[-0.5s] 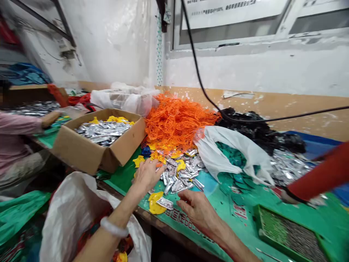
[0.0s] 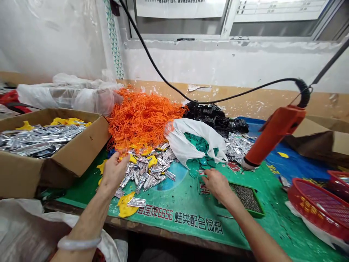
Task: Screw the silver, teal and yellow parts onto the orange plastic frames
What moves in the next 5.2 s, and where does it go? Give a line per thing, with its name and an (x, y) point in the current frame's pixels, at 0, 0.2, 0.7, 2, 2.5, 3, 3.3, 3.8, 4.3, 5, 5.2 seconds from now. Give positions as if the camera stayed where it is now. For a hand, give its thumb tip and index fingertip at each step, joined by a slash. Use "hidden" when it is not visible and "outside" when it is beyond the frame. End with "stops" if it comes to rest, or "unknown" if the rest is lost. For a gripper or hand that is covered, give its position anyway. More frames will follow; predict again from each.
orange plastic frame: hidden (153, 185) (174, 194) (177, 203) (178, 206) (180, 206) (182, 209) stops
teal plastic part: hidden hidden (190, 191) (184, 201) (186, 204) (198, 200) (193, 207) (197, 209) (192, 211) stops
left hand: (130, 155)/(130, 154) (147, 176)/(154, 177) (175, 198)/(176, 191) (177, 198)/(181, 197) (184, 203)/(185, 202) (183, 200)/(187, 199) (188, 204)/(188, 199) (186, 204)/(189, 199) (187, 205)/(188, 200) (183, 206)/(184, 204) (185, 207)/(185, 204)
right hand: (201, 177)/(204, 176) (197, 181)/(200, 177) (192, 193)/(188, 178) (181, 204)/(177, 195) (187, 206)/(180, 197) (196, 206)/(196, 183) (194, 215)/(187, 193) (197, 216)/(195, 204) (191, 217)/(189, 203) stops

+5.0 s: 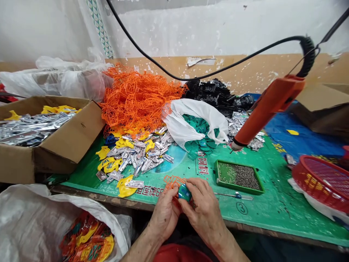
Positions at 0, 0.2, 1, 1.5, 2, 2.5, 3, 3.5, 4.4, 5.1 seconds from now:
orange plastic frame: (178, 190) (179, 190) (179, 191) (180, 190) (182, 192) (191, 203) (196, 202) (201, 201) (201, 199) (201, 197)
teal plastic part: (184, 192) (185, 192) (185, 193) (185, 191) (186, 195) (192, 200) (197, 199) (202, 197) (202, 195) (202, 193)
orange electric screwdriver: (266, 111) (266, 111) (266, 111) (266, 111) (266, 111) (266, 111) (290, 116) (282, 137) (278, 139) (274, 144)
left hand: (179, 186)/(180, 185) (180, 187)/(181, 184) (185, 191)/(184, 180) (185, 192)/(185, 182) (189, 194)/(187, 185) (195, 200)/(193, 191) (200, 198)/(198, 189) (205, 196)/(203, 189) stops
right hand: (184, 196)/(182, 186) (185, 195)/(183, 185) (185, 197)/(186, 185) (187, 198)/(188, 187) (190, 201)/(187, 194) (284, 145)/(323, 131) (248, 122)/(255, 115) (244, 143)/(249, 140) (242, 144)/(249, 141) (257, 161)/(265, 138)

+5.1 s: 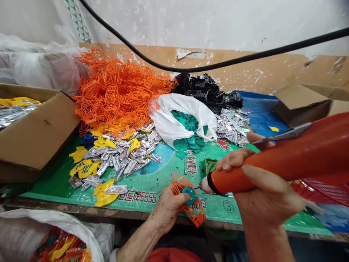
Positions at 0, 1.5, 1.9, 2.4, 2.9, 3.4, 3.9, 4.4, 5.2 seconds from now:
orange electric screwdriver: hidden (271, 174) hidden (297, 147) (287, 148) (286, 146) (281, 143) hidden hidden
left hand: (194, 196)/(193, 188) (195, 203)/(196, 194) (192, 195)/(191, 189) (186, 188)/(184, 185) (187, 190)/(183, 189) (190, 189)/(187, 188) (190, 193)/(187, 186) stops
right hand: (247, 166)/(256, 138) (206, 187)/(213, 159) (256, 153)/(272, 147) (245, 149)/(247, 150) (241, 150)/(243, 151) (239, 150)/(242, 151) (238, 148)/(243, 147) (250, 180)/(266, 162) (234, 176)/(244, 151)

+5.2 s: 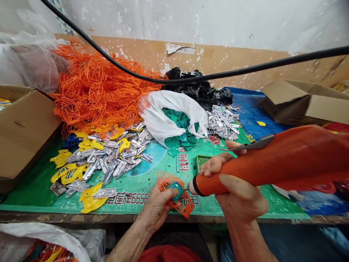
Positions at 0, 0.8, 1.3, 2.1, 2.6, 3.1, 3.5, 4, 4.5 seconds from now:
orange electric screwdriver: (273, 162) (279, 169) (271, 142) (260, 143) (259, 142) (285, 153) (267, 159) (261, 157) (265, 166)
right hand: (220, 174)/(230, 147) (217, 181)/(229, 152) (235, 143)/(240, 144) (229, 145)/(233, 147) (227, 145)/(233, 143) (252, 160)/(262, 144) (230, 172)/(238, 156) (222, 171)/(229, 148) (214, 179)/(222, 151)

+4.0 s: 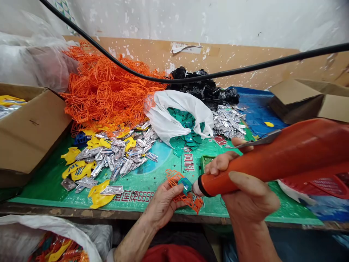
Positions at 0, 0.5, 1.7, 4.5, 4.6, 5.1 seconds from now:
orange plastic frame: (184, 191) (183, 191) (174, 195) (169, 201) (168, 200) (168, 198)
teal plastic part: (185, 186) (185, 186) (175, 192) (168, 197) (167, 196) (167, 200)
orange electric screwdriver: (275, 159) (285, 169) (289, 142) (251, 89) stops
left hand: (184, 185)/(185, 179) (187, 186)/(185, 180) (174, 192)/(176, 182) (159, 182)/(164, 180) (157, 185)/(162, 181) (161, 184)/(165, 184)
right hand: (232, 171)/(240, 148) (223, 180)/(232, 152) (244, 137)/(252, 136) (193, 187)/(187, 183) (184, 190)/(178, 183) (178, 197)/(174, 195)

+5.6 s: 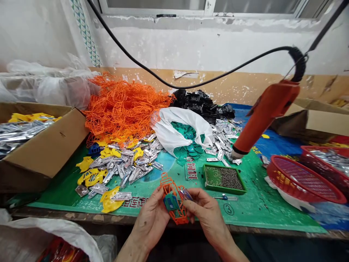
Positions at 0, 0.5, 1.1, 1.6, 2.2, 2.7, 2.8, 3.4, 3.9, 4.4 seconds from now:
orange plastic frame: (173, 199) (165, 197) (171, 197) (166, 197) (170, 199) (171, 195) (172, 194) (176, 201) (177, 205) (176, 205)
teal plastic part: (171, 202) (164, 199) (167, 196) (166, 202) (169, 203) (171, 198) (173, 196) hidden hidden hidden
silver plastic part: (186, 195) (186, 201) (177, 188) (175, 191) (176, 192) (181, 188) (184, 187) (175, 202) (182, 203) (181, 204)
left hand: (166, 188)/(169, 186) (170, 191)/(166, 181) (173, 191)/(169, 181) (169, 188)/(168, 186) (169, 191)/(169, 186) (168, 190)/(169, 182) (169, 190)/(169, 180) (174, 189)/(173, 188) (177, 191)/(179, 192) (177, 192)/(182, 195)
right hand: (183, 201)/(182, 195) (185, 202)/(190, 201) (176, 193)/(181, 186) (173, 196)/(175, 194) (176, 198)/(177, 194) (181, 192)/(179, 183) (182, 191)/(181, 180) (178, 202)/(181, 201) (185, 198)/(185, 195) (183, 199)/(183, 195)

